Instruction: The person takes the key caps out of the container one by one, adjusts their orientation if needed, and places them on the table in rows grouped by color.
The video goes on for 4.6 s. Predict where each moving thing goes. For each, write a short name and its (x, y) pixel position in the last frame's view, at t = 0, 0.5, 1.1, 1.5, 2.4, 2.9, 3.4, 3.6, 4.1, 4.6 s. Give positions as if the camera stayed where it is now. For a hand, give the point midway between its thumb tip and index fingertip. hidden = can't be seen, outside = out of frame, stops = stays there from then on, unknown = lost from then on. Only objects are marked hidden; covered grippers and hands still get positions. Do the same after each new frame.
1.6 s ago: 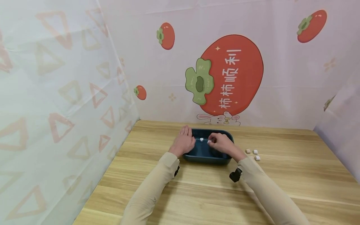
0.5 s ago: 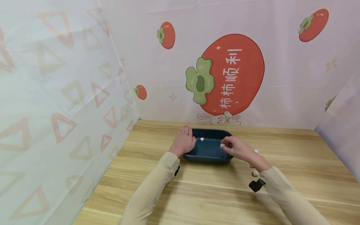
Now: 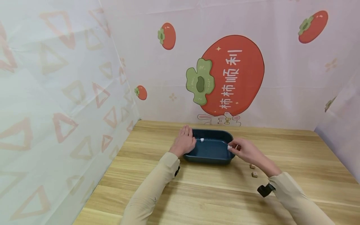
white key cap: (229, 148) (237, 150) (246, 155) (252, 158) (261, 166) stops
right hand: (230, 149) (237, 152) (246, 157) (252, 161) (260, 167) (260, 168) (260, 165) (256, 161) (246, 154) (236, 151)

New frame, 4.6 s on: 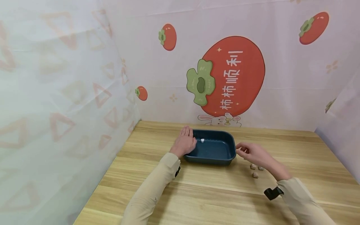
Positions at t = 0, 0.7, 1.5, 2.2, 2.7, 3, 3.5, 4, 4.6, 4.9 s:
right hand: (237, 152) (224, 148) (211, 144) (205, 142) (203, 141) (202, 141) (202, 141) (204, 143) (205, 141) (210, 141)

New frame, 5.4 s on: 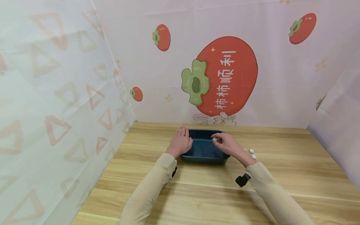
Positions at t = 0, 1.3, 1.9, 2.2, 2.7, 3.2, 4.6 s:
white key cap: (215, 139) (240, 148) (247, 154) (254, 157) (258, 164) (258, 170) (259, 172)
right hand: (213, 141) (238, 152) (246, 158) (252, 161) (256, 168) (258, 173) (259, 170)

